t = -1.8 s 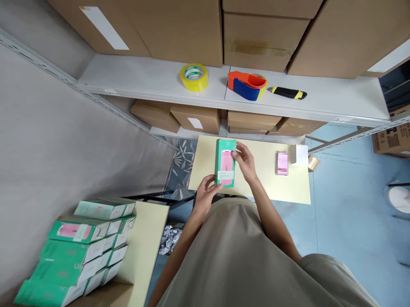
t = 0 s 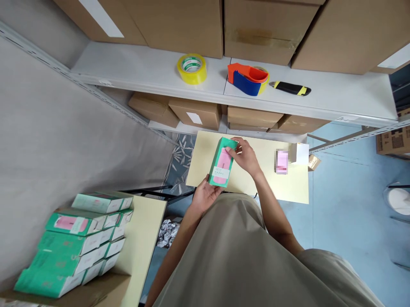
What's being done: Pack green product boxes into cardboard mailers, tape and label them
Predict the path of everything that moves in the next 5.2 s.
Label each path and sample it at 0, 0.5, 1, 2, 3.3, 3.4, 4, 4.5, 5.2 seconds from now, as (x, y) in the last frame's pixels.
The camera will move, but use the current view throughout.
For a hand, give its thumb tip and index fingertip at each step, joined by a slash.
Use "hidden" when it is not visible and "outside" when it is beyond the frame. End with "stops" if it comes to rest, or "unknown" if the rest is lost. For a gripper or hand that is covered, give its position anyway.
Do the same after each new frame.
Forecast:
green product box with pink picture: (222, 163) (219, 174) (224, 170) (217, 155) (205, 146) stops
right hand: (226, 149)/(230, 141) (221, 190)/(223, 180) (224, 187)/(234, 173) (221, 149)/(227, 146) (132, 230)/(147, 214) (125, 243)/(141, 225) outside outside (204, 209)/(211, 179)

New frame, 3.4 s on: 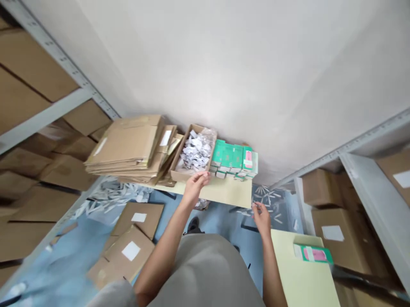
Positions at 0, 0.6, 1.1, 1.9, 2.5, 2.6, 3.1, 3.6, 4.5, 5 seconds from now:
brown cardboard mailer box: (125, 141) (107, 137) (86, 127) (335, 278) outside outside outside outside outside outside
left hand: (208, 175)/(207, 174) (152, 160)/(141, 150) (108, 143)/(115, 153) (278, 224)/(263, 222) (340, 302)/(340, 289) (333, 297)/(340, 287) outside/(341, 304) outside (315, 287)/(308, 265) outside/(309, 293)
right hand: (254, 203)/(254, 204) (172, 180)/(177, 182) (171, 183)/(175, 184) outside unknown

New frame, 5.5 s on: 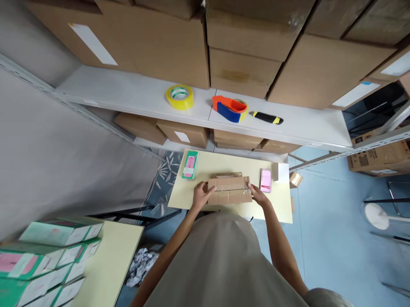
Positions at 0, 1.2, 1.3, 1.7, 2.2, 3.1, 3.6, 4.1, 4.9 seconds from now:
brown cardboard mailer box: (229, 189) (222, 188) (222, 188) (222, 188) (222, 188) (222, 188) (219, 186) (216, 185) (231, 185)
orange and blue tape dispenser: (229, 108) (224, 113) (226, 131) (226, 185) (217, 202) (231, 190) (231, 188) (232, 189) (284, 185)
right hand: (247, 183)/(243, 186) (225, 126)/(230, 117) (221, 142)/(225, 137) (219, 198)/(220, 191) (217, 216)/(219, 205) (228, 196)/(238, 196) (226, 191)/(238, 190) (227, 192)/(239, 190) (278, 190)/(290, 194)

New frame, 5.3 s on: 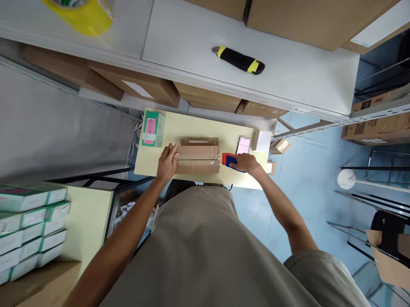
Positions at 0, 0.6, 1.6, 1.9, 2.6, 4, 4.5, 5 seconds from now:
brown cardboard mailer box: (198, 157) (187, 163) (190, 158) (194, 158) (193, 156) (180, 168) (111, 212) (54, 258)
orange and blue tape dispenser: (233, 161) (213, 119) (179, 48) stops
left hand: (177, 153)/(177, 144) (188, 135)/(193, 117) (168, 162)/(168, 157) (176, 159)/(173, 154) (171, 169)/(171, 166) (152, 181)/(144, 177) (88, 242)/(80, 240) (52, 289)/(52, 285)
right hand: (231, 165)/(238, 163) (212, 131)/(224, 125) (196, 160)/(218, 148) (211, 158)/(216, 154) (213, 165)/(216, 162) (205, 161)/(208, 164) (129, 193)/(140, 189) (51, 235)/(69, 224)

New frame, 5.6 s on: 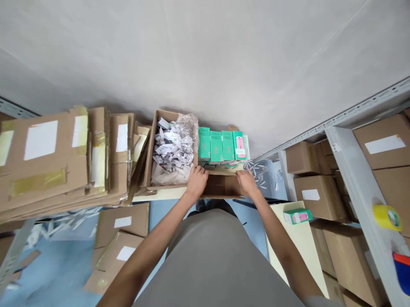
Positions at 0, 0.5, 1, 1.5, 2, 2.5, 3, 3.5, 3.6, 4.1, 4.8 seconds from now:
clear bubble wrap sheet: (187, 128) (185, 136) (172, 134) (213, 159) (212, 145) (221, 145) stops
crumpled white paper wad: hidden hidden hidden hidden hidden hidden (239, 165) (249, 172) stops
crumpled white paper wad: hidden hidden hidden hidden hidden hidden hidden hidden hidden (194, 165) (220, 190)
left hand: (205, 175)/(210, 175) (192, 162)/(190, 154) (177, 152)/(174, 147) (197, 164)/(199, 164) (205, 163)/(207, 160) (172, 152)/(171, 149) (215, 181)/(218, 177) (190, 162)/(185, 157) (191, 161)/(186, 157) (199, 167)/(201, 156) (190, 163)/(186, 163)

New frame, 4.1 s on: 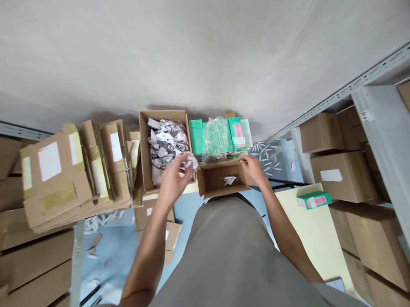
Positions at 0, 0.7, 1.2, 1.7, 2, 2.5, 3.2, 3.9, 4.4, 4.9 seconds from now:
green product box with pink picture: (315, 200) (315, 200) (315, 200) (315, 200) (315, 200) (315, 200) (315, 200) (324, 223) (334, 246) (318, 240)
brown cardboard mailer box: (224, 177) (224, 176) (223, 177) (224, 177) (232, 184) (300, 222) (338, 256) (355, 264) (328, 257) (331, 256)
crumpled white paper wad: (188, 164) (221, 185) (221, 185) (221, 185) (221, 185) (221, 185) (221, 185) (221, 185) hidden hidden
crumpled white paper wad: hidden hidden (200, 165) (227, 180) (227, 180) (227, 180) (227, 180) (227, 180) hidden hidden
left hand: (190, 168)/(191, 155) (187, 160)/(184, 160) (194, 169)/(194, 170) (202, 189)/(197, 188) (205, 192)/(204, 194) (275, 207)/(272, 207) (327, 227)/(318, 223) unknown
right hand: (242, 161)/(238, 160) (242, 161)/(238, 160) (242, 161)/(238, 160) (247, 173)/(249, 170) (257, 190)/(260, 200) (314, 242)/(310, 253) (342, 280)/(335, 287) (364, 299)/(353, 289) (332, 262)/(338, 253) (322, 260)/(332, 253)

